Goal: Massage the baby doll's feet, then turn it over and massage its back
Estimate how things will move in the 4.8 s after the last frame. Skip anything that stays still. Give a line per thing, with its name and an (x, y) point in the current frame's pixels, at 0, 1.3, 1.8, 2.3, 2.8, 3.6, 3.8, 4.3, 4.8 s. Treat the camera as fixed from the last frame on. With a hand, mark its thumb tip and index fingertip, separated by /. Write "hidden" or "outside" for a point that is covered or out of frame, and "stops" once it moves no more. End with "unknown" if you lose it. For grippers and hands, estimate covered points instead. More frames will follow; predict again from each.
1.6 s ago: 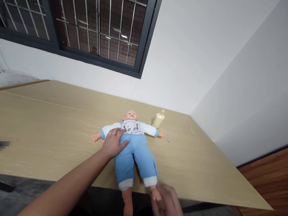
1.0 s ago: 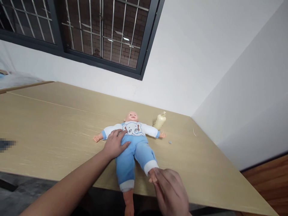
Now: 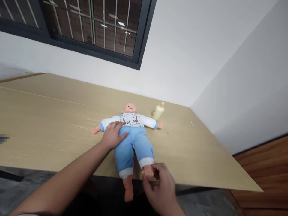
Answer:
left hand: (127, 132)/(125, 123) (127, 132)/(124, 122) (126, 138)/(122, 127) (132, 211)/(121, 193) (125, 196)/(118, 193) (124, 192)/(118, 197) (120, 191)/(118, 195) (123, 196)/(116, 199) (118, 190)/(110, 201)
right hand: (147, 173)/(150, 170) (141, 187)/(146, 168) (139, 188)/(147, 166) (136, 186)/(146, 163) (135, 186)/(143, 165) (136, 186)/(142, 165) (139, 188)/(144, 166) (138, 188)/(143, 167) (135, 189)/(141, 168)

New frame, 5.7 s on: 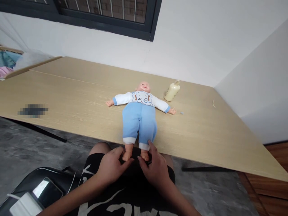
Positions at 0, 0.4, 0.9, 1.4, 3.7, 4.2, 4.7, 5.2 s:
left hand: (131, 158)/(124, 159) (130, 159)/(124, 147) (130, 161)/(135, 140) (129, 155)/(133, 138) (138, 111)/(140, 101) (137, 109)/(133, 99) (139, 110)/(139, 102) (138, 111)/(143, 104)

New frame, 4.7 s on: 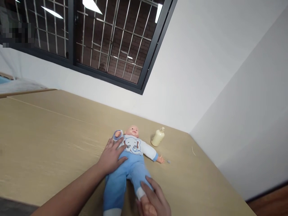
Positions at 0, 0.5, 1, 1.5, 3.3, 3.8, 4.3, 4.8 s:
baby doll in blue overalls: (129, 161) (127, 159) (129, 162) (129, 160) hidden (115, 156) (124, 162) (127, 164)
left hand: (126, 158)/(128, 147) (124, 158)/(131, 150) (125, 156)/(122, 141) (125, 154)/(122, 144) unknown
right hand: (140, 196)/(140, 183) (132, 171)/(132, 159) (137, 211)/(137, 194) outside (131, 166)/(125, 167) (129, 157)/(129, 149) (137, 158)/(137, 155) (139, 159)/(139, 156)

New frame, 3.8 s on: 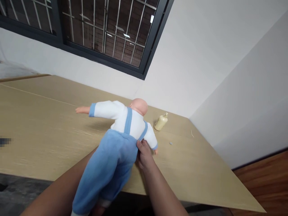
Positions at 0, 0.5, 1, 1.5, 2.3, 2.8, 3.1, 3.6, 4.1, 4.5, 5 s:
baby doll in blue overalls: (124, 140) (131, 145) (134, 147) (136, 149) stops
right hand: (138, 141)/(136, 133) (144, 141)/(142, 138) (146, 141)/(145, 139) (149, 144)/(150, 144) (145, 136)/(145, 130) (142, 117)/(142, 114) (140, 118)/(140, 116) (142, 115)/(141, 116) (143, 118)/(142, 117) (143, 117)/(142, 117) (145, 120)/(143, 117)

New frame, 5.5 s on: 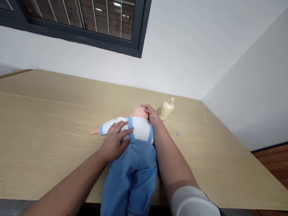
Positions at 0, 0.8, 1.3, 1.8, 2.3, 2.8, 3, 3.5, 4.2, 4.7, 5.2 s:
right hand: (145, 111)/(142, 107) (145, 111)/(143, 107) (143, 107)/(142, 107) (139, 109)/(141, 108) (141, 106)/(142, 108) (140, 108)/(140, 107) (138, 108)/(140, 107) (143, 109)/(141, 107) (161, 117)/(159, 123) (185, 133)/(153, 129) (146, 140)/(144, 135)

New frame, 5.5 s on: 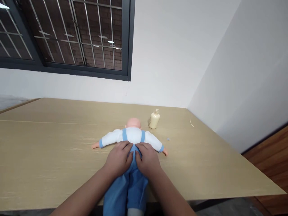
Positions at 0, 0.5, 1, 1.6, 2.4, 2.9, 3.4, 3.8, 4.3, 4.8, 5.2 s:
left hand: (131, 152)/(133, 145) (130, 144)/(129, 150) (129, 144)/(132, 142) (130, 142)/(132, 139) (130, 142)/(132, 138) (130, 143)/(133, 134) (130, 143)/(132, 133) (131, 143)/(132, 134) (131, 142)/(132, 133) (131, 141)/(132, 134) (133, 139)/(134, 135)
right hand: (137, 152)/(134, 147) (136, 143)/(138, 149) (135, 142)/(135, 145) (136, 142)/(134, 141) (136, 142)/(133, 138) (136, 142)/(134, 134) (135, 142)/(134, 133) (135, 141)/(134, 135) (134, 141)/(135, 132) (135, 140)/(135, 133) (135, 138)/(135, 135)

